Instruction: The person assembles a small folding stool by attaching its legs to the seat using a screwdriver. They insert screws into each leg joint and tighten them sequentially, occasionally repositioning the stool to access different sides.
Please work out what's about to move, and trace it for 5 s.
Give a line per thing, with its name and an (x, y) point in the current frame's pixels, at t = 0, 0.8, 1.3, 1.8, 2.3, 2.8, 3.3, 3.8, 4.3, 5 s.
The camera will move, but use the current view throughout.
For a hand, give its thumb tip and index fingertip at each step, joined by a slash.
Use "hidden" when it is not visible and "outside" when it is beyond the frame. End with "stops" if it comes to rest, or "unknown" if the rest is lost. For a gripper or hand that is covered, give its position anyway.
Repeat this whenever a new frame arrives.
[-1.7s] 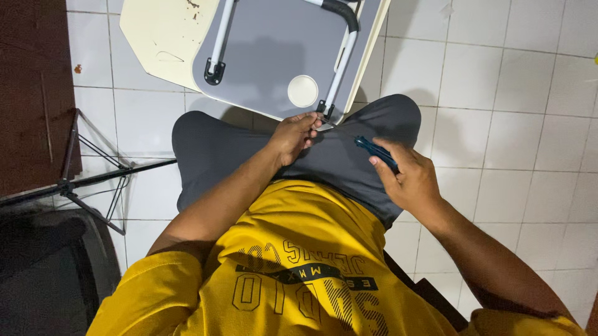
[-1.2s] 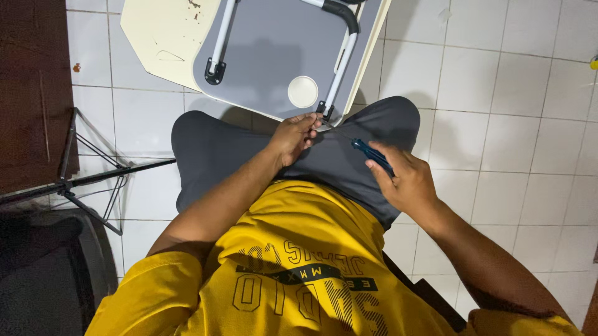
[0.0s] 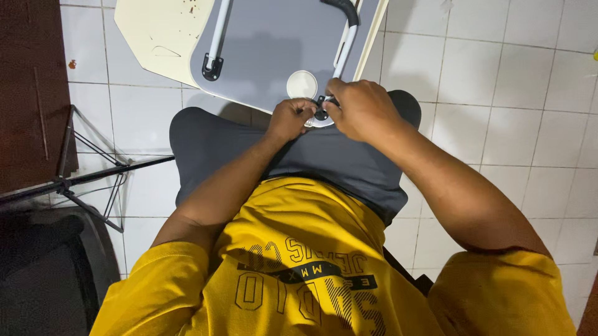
blue-handled screwdriver: (326, 100) (308, 109) (316, 113) (314, 105) (314, 102) (321, 99) (327, 98) hidden hidden hidden
left hand: (315, 109)/(316, 108) (312, 111)/(315, 107) (321, 117)/(319, 107) (325, 115)/(320, 101) (333, 118)/(333, 95) (332, 110)/(335, 85) (332, 105)/(336, 83) (344, 102)/(354, 89) (361, 129)/(367, 114) (371, 142)/(372, 131)
right hand: (326, 105)/(334, 95) (310, 108)/(317, 94) (319, 102)/(345, 102) (321, 100)/(348, 99) (325, 105)/(339, 91) (330, 95)/(342, 97) (324, 113)/(323, 99) (326, 105)/(328, 93) (317, 107)/(319, 98) (324, 125)/(320, 109)

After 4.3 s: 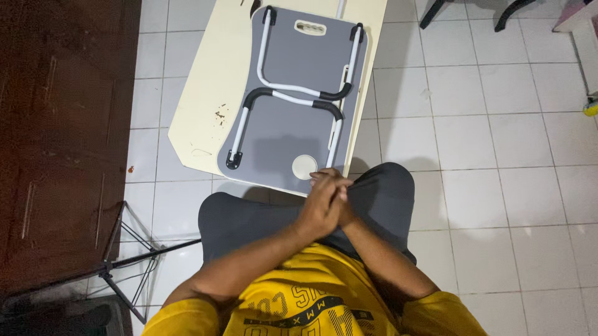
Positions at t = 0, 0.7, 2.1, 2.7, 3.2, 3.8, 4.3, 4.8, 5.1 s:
left hand: (346, 198)/(350, 185) (355, 207)/(355, 198) (352, 194)/(336, 203) (371, 196)/(367, 147) (372, 187)/(371, 147) (314, 190)/(313, 181) (319, 187)/(317, 180) stops
right hand: (314, 185)/(315, 177) (319, 199)/(315, 186) (317, 197)/(310, 177) (337, 164)/(313, 153) (313, 175)/(306, 161) (299, 181)/(309, 158) (316, 190)/(323, 180) (316, 185)/(326, 177) (321, 185)/(320, 177)

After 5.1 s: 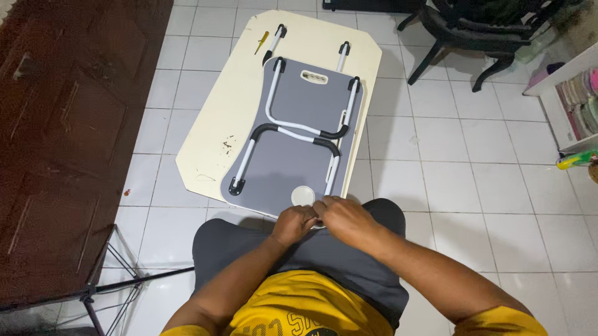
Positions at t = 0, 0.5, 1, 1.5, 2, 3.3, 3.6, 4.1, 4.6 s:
blue-handled screwdriver: hidden hidden hidden (315, 215) (319, 211) (329, 198) (328, 199) (353, 210) (364, 204)
left hand: (318, 220)/(315, 217) (317, 221)/(313, 219) (317, 218)/(314, 215) (321, 219)/(316, 210) (324, 216)/(318, 210) (214, 175)/(213, 169) (219, 168)/(215, 165) (229, 169)/(226, 169) (276, 183)/(283, 187)
right hand: (323, 217)/(322, 210) (325, 219)/(320, 210) (321, 221)/(322, 212) (323, 217)/(321, 209) (324, 217)/(326, 206) (341, 194)/(346, 190) (352, 193)/(351, 191) (375, 205)/(375, 201) (387, 216)/(390, 206)

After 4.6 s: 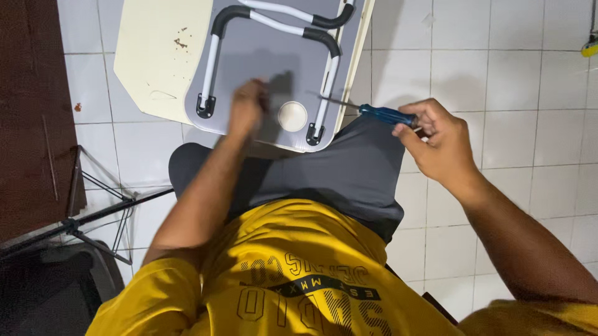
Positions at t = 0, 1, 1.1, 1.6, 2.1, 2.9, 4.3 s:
blue-handled screwdriver: (370, 111) (358, 137) (357, 137) (357, 134) (357, 135) (359, 148) (343, 137)
small screw: hidden (301, 116) (302, 115) (301, 111) (302, 109) (318, 128) (317, 127)
left hand: (255, 84)/(264, 89) (296, 111)/(295, 111) (294, 111)/(295, 112) (292, 110)/(297, 111) (297, 111)/(299, 110) (314, 129)/(317, 134) (321, 145)/(323, 131)
right hand: (397, 127)/(402, 113) (391, 153)/(391, 141) (388, 154)/(389, 142) (391, 152)/(391, 141) (386, 155)/(389, 143) (382, 169)/(379, 155) (353, 156)/(349, 138)

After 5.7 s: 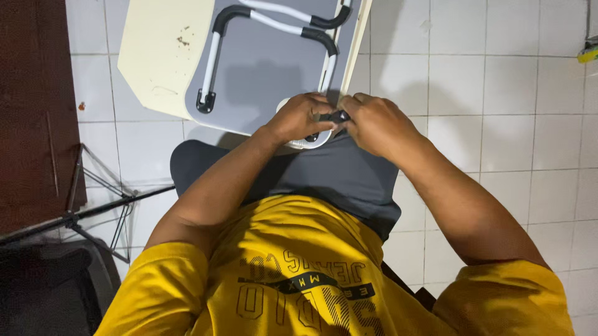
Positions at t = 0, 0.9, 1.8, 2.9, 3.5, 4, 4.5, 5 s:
blue-handled screwdriver: (336, 117) (330, 114) (329, 119) (333, 111) (340, 94) hidden hidden hidden
left hand: (336, 128)/(340, 111) (336, 129)/(334, 113) (337, 133)/(341, 111) (334, 122)/(339, 105) (341, 103)/(347, 74) (354, 105)/(351, 67) stops
right hand: (339, 125)/(341, 106) (334, 118)/(357, 122) (326, 131)/(333, 101) (328, 120)/(342, 104) (325, 118)/(331, 105) (333, 99)/(330, 86) (318, 109)/(322, 96) (310, 121)/(316, 102)

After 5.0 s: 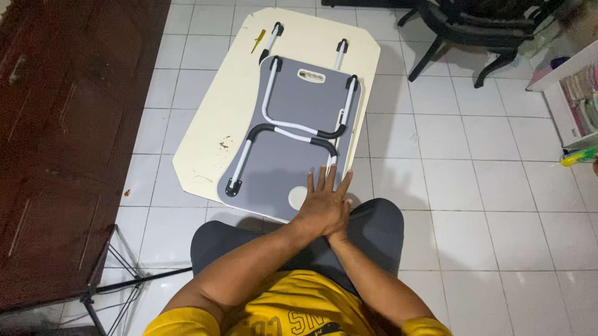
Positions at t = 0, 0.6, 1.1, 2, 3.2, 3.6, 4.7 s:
gray folding lap table: (292, 134) (292, 134) (292, 134) (292, 134) (296, 129) (300, 132) (305, 134)
blue-handled screwdriver: hidden hidden hidden hidden (364, 169) (361, 160) (379, 154)
left hand: (349, 202)/(347, 171) (350, 203)/(347, 171) (352, 204)/(348, 171) (354, 206)/(347, 173) (239, 164)/(230, 161) (237, 163)/(236, 167) (259, 186)/(255, 181)
right hand: (314, 214)/(319, 198) (327, 200)/(330, 192) (322, 208)/(332, 192) (325, 218)/(325, 193) (350, 166)/(354, 169) (353, 163)/(357, 167) (368, 148)/(369, 139)

